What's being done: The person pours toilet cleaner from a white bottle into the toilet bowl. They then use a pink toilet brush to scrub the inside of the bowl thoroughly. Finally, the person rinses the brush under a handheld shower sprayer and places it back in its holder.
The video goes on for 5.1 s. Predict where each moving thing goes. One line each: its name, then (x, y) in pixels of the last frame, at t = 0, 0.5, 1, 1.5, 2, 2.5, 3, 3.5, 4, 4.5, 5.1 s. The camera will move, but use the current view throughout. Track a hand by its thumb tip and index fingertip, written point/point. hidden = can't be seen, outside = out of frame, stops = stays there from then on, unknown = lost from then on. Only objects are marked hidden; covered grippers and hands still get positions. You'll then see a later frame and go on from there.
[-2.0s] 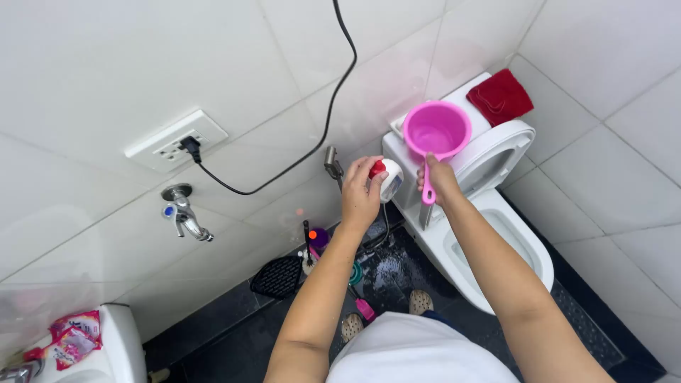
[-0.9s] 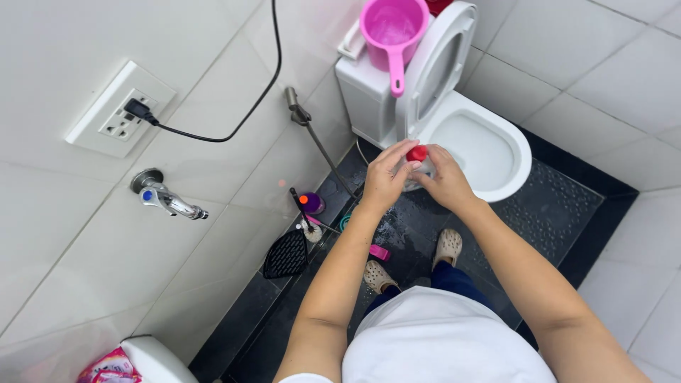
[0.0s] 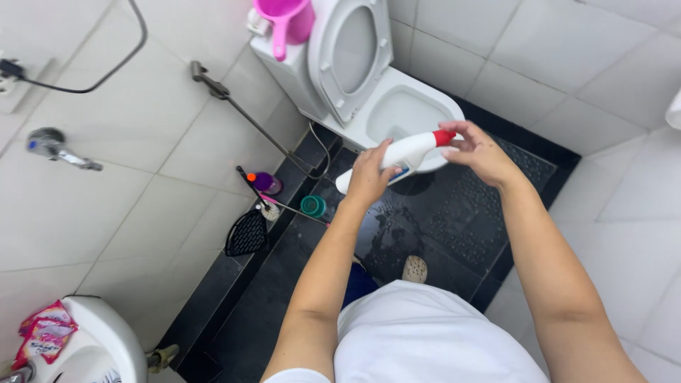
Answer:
white toilet cleaner bottle: (394, 160) (412, 148) (397, 106) (395, 91) (396, 73) (391, 79) (409, 77) (410, 69) (410, 91) (409, 70) (426, 74)
red bottle cap: (444, 136) (458, 130) (486, 65) (467, 72) (481, 69) (484, 76) (486, 80) (485, 80) (442, 107) (432, 110) (479, 108)
left hand: (401, 173)/(392, 140) (416, 157)/(403, 133) (403, 101)/(390, 91) (400, 84)/(384, 75) (400, 79)/(387, 67) (403, 76)/(393, 61) (420, 75)/(417, 58) (418, 67)/(413, 49) (414, 76)/(393, 69) (410, 83)/(400, 67) (420, 79)/(420, 68)
right hand: (445, 151)/(442, 126) (457, 139)/(454, 125) (478, 69)/(481, 58) (461, 71)/(459, 67) (474, 68)/(473, 66) (480, 74)/(478, 71) (482, 76)/(480, 74) (480, 77)/(478, 75) (439, 93)/(434, 99) (431, 96)/(425, 105) (484, 100)/(480, 98)

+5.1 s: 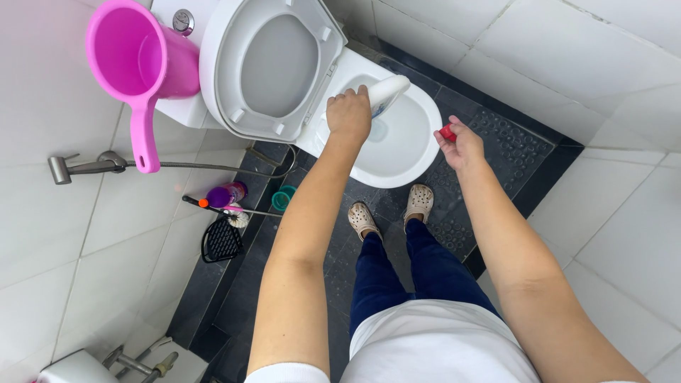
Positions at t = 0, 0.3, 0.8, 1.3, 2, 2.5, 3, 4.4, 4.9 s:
white toilet cleaner bottle: (368, 105) (365, 109) (298, 128) (339, 146) (361, 182) (326, 200) (330, 199) (377, 151) (368, 183)
red bottle cap: (448, 133) (454, 143) (405, 157) (415, 178) (430, 192) (388, 195) hidden hidden hidden
left hand: (361, 114)/(360, 97) (358, 120)/(359, 102) (299, 130)/(295, 115) (334, 157)/(327, 145) (357, 182)/(358, 175) (323, 204)/(309, 194) (324, 192)/(327, 196) (375, 148)/(373, 152) (365, 179)/(366, 183)
right hand: (453, 124)/(450, 116) (460, 135)/(457, 127) (409, 151)/(406, 141) (419, 172)/(417, 162) (434, 186)/(431, 180) (389, 191)/(385, 183) (334, 191)/(330, 197) (386, 149)/(383, 157) (376, 180)/(373, 188)

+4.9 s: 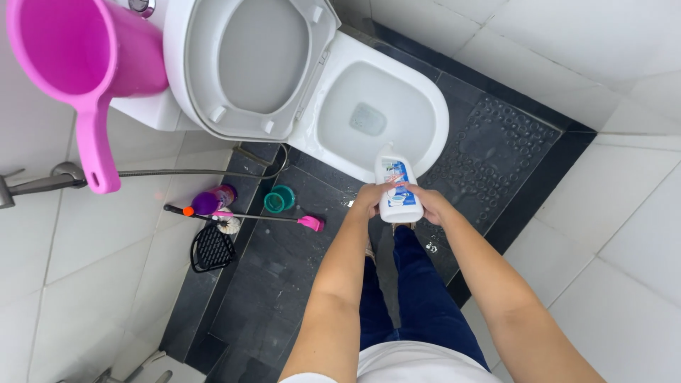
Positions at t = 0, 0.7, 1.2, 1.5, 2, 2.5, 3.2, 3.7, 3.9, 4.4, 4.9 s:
white toilet cleaner bottle: (396, 187) (334, 219) (310, 234) (314, 237) (338, 186) (379, 152) (324, 206) (287, 287) (273, 316) (265, 339) (231, 314)
red bottle cap: hidden hidden hidden hidden (384, 270) (368, 244) (350, 217) (221, 306) (208, 365) outside (178, 342)
left hand: (393, 183)/(391, 186) (333, 221)/(330, 213) (307, 231)/(311, 223) (311, 231)/(317, 219) (333, 173)/(339, 167) (377, 148)/(373, 146) (337, 216)/(312, 211) (306, 301)/(276, 294) (291, 329)/(263, 321) (287, 343)/(260, 339) (251, 324)/(226, 321)
right hand: (407, 185)/(402, 193) (352, 227)/(358, 218) (340, 244)/(346, 228) (346, 245)/(354, 228) (372, 193)/(376, 186) (419, 155)/(418, 149) (352, 176)/(351, 165) (253, 232)/(236, 218) (242, 275)/(227, 267) (224, 294)/(264, 289) (217, 268)/(215, 263)

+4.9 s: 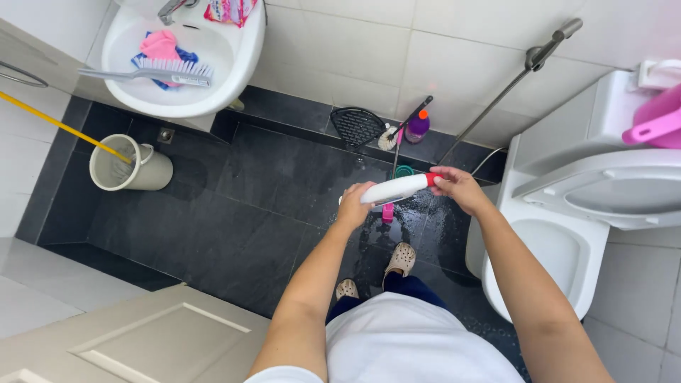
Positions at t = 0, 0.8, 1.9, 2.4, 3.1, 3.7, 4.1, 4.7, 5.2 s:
white toilet cleaner bottle: (389, 191) (425, 158) (431, 139) (427, 149) stops
red bottle cap: (433, 180) (460, 144) (436, 131) (435, 138) stops
pink toilet brush with metal shaft: (395, 165) (395, 165) (390, 181) (391, 185) (440, 212) (533, 313) (579, 324) (570, 271) (583, 288)
left hand: (373, 207)/(375, 186) (406, 171)/(410, 150) (401, 178)/(397, 172) (396, 189)/(396, 182) (426, 231)/(424, 243) (495, 326)/(488, 332) (525, 330)/(517, 325) (536, 283)/(536, 275) (549, 304)/(546, 294)
right hand: (436, 178)/(431, 171) (454, 149)/(451, 161) (444, 135)/(439, 144) (412, 164)/(418, 164) (435, 233)/(440, 231) (471, 362)/(496, 359) (522, 362)/(528, 356) (551, 336)/(545, 330) (573, 340)/(564, 330)

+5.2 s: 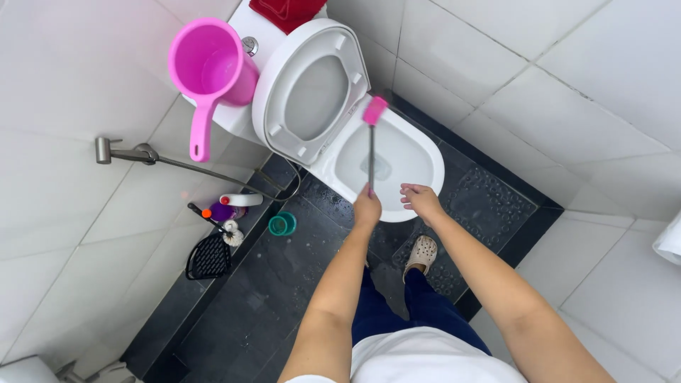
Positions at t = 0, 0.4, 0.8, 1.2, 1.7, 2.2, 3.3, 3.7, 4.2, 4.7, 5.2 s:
pink toilet brush with metal shaft: (371, 154) (375, 151) (384, 158) (376, 178) (369, 194) (355, 183) (347, 187) (353, 186) (392, 197) (405, 208) (370, 161)
left hand: (372, 191)/(368, 184) (376, 190)/(372, 181) (381, 199)/(377, 191) (372, 219)/(367, 210) (365, 209)/(368, 212) (361, 202)/(359, 204) (338, 200)/(339, 200) (341, 197)/(344, 194) (383, 215)/(390, 214) (397, 226)/(399, 220) (365, 205)/(363, 190)
right hand: (405, 189)/(401, 186) (420, 196)/(415, 193) (419, 202)/(414, 196) (408, 213)/(406, 205) (390, 218)/(388, 213) (384, 212)/(381, 207) (387, 215)/(383, 213) (383, 216)/(379, 214) (396, 212)/(392, 208) (422, 217)/(417, 211) (438, 215)/(431, 209)

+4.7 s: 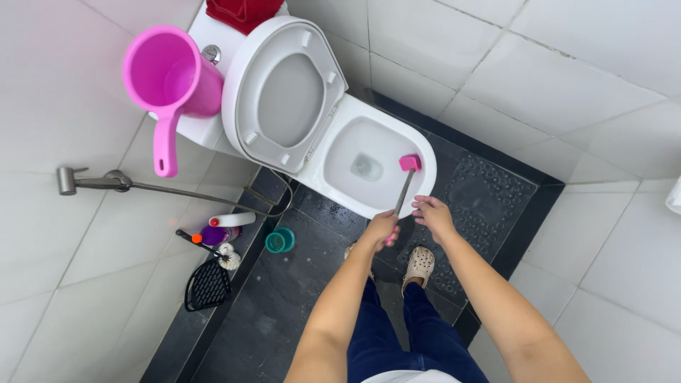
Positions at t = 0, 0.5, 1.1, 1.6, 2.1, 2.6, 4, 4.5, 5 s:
pink toilet brush with metal shaft: (402, 197) (358, 154) (353, 148) (330, 187) (332, 144) (305, 194) (333, 163) (342, 149) (297, 216)
left hand: (396, 216)/(398, 210) (360, 199)/(356, 184) (351, 186)/(346, 174) (331, 231)/(327, 216) (328, 178)/(328, 169) (297, 229)/(297, 216) (331, 205)/(327, 198) (345, 187)/(340, 179) (300, 260)/(296, 248)
right hand: (420, 202)/(415, 198) (435, 197)/(427, 193) (429, 190)/(423, 186) (414, 180)/(408, 175) (389, 188)/(383, 183) (369, 186)/(364, 180) (374, 140)/(366, 141) (367, 165)/(359, 164) (352, 189)/(345, 184)

